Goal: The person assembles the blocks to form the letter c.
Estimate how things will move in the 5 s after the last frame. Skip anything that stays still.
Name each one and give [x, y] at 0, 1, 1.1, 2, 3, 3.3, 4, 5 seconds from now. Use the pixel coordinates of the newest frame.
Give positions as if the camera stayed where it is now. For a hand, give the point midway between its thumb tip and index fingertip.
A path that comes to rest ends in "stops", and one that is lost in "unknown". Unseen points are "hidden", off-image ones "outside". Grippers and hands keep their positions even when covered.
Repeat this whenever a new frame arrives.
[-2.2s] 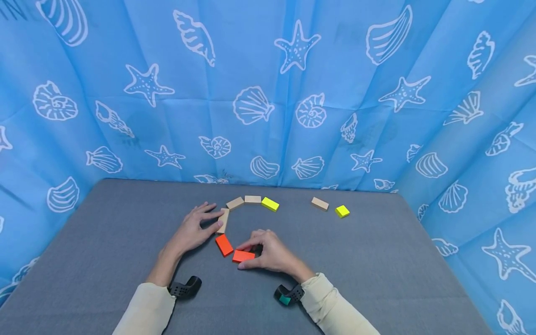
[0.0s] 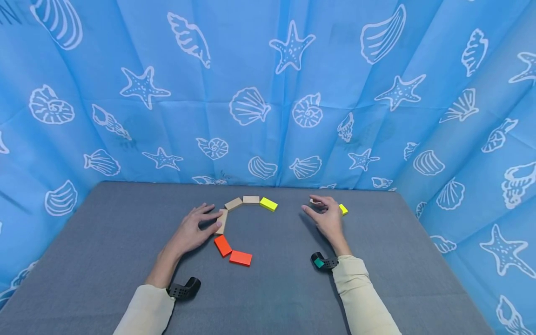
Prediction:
plain wooden block: [317, 201] [314, 206] [313, 207] [289, 222] [266, 256] stops
right hand: [311, 202] [316, 206] [316, 206] [290, 224] [265, 258] [264, 260] [263, 261] [314, 211]

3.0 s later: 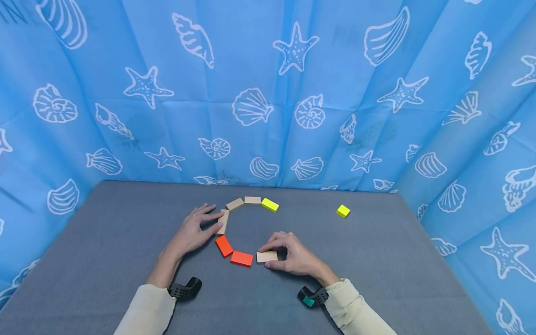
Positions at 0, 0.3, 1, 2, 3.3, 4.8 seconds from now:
small yellow block: [343, 211] [343, 211] [343, 211] [343, 211] [339, 213] [285, 249]
right hand: [267, 259] [266, 261] [264, 262] [316, 213] [340, 212] [286, 250]

